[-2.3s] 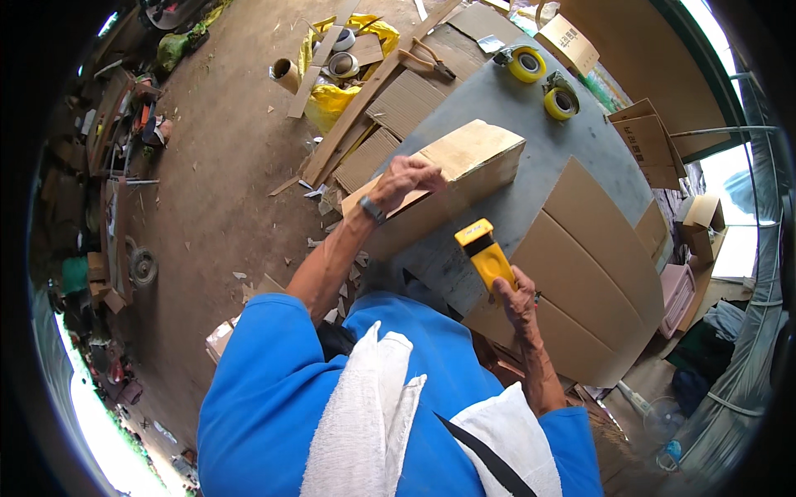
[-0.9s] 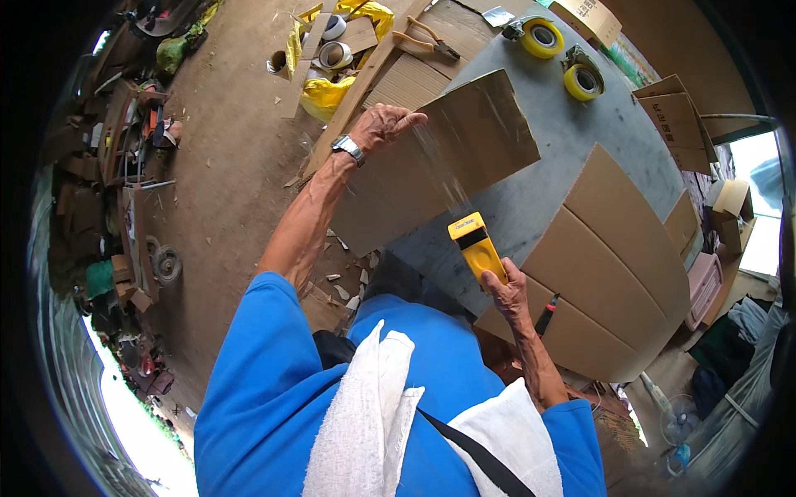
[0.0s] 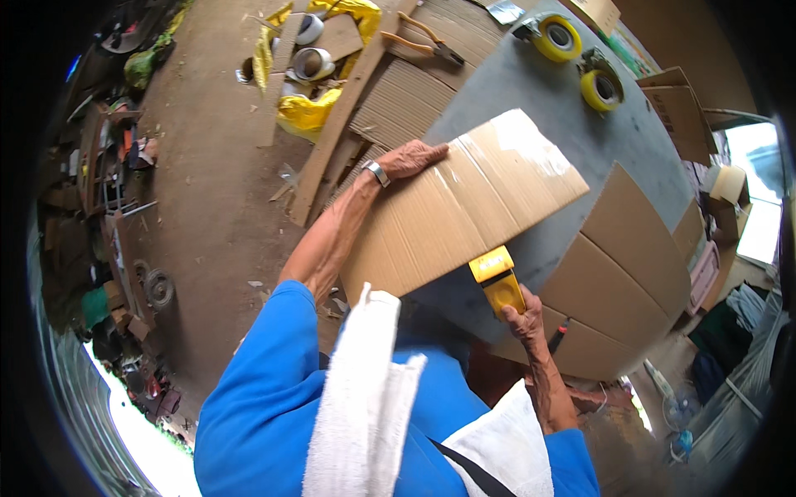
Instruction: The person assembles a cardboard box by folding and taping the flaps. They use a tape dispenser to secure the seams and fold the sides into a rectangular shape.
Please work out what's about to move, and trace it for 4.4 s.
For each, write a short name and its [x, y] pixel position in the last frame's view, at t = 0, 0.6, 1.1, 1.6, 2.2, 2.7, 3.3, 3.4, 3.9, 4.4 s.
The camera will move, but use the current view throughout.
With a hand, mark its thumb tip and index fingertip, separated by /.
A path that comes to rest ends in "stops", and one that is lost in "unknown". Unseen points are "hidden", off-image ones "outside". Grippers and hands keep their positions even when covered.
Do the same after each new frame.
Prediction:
long brown cardboard box: [458, 205] [482, 231] [472, 216] [454, 176] [455, 181] [451, 187] [423, 155] [428, 169] [468, 192] [460, 199]
yellow plastic tape dispenser: [499, 281] [499, 280] [508, 315] [498, 270] [501, 229] [515, 249] [470, 214] [470, 236] [480, 268] [511, 327]
left hand: [448, 150]/[436, 170] [455, 263]/[476, 227] [448, 189]/[453, 162] [417, 129]/[430, 119] [454, 192]/[435, 149] [435, 193]/[437, 140] [371, 140]/[383, 116] [377, 151]/[387, 127] [466, 204]/[447, 160] [497, 286]/[482, 252]
right hand: [501, 306]/[505, 299] [504, 308]/[505, 303] [512, 340]/[512, 338] [504, 297]/[502, 293] [511, 250]/[507, 247] [525, 273]/[523, 268] [466, 218]/[472, 224] [467, 237]/[477, 246] [481, 279]/[489, 292] [514, 347]/[510, 349]

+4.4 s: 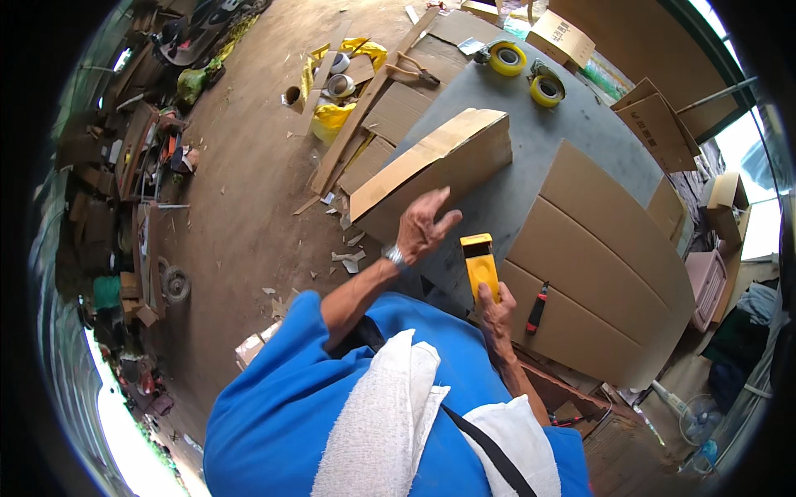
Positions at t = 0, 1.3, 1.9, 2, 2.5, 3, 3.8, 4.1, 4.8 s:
long brown cardboard box: [435, 168] [435, 168] [443, 171] [441, 169] [419, 165] [408, 158] [466, 193] [464, 193] [436, 162]
yellow plastic tape dispenser: [480, 266] [444, 215] [451, 232] [449, 231] [461, 250] [435, 232] [463, 256] [478, 273] [462, 250]
left hand: [459, 216]/[446, 190] [404, 165]/[403, 155] [426, 216]/[407, 191] [431, 211]/[407, 186] [384, 151]/[384, 158] [372, 146]/[363, 158] [426, 251]/[440, 205] [423, 220]/[432, 189] [384, 163]/[397, 150]
right hand: [483, 282]/[483, 294] [450, 224]/[457, 234] [461, 246]/[463, 249] [457, 245]/[460, 249] [470, 267]/[479, 273] [440, 242]/[450, 247] [467, 271]/[474, 278] [483, 294]/[489, 298] [466, 265]/[471, 270]

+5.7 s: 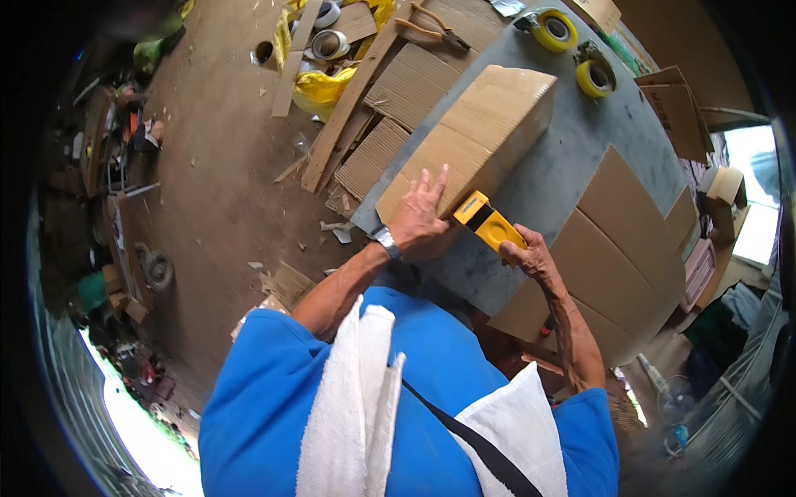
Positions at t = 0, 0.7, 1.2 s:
long brown cardboard box: [473, 152] [448, 145] [442, 136]
yellow plastic tape dispenser: [489, 225] [515, 253] [529, 217]
left hand: [449, 227]/[443, 168] [380, 190]/[384, 155] [372, 182]/[381, 149]
right hand: [503, 244]/[504, 245] [524, 271]/[529, 274] [508, 223]/[520, 223]

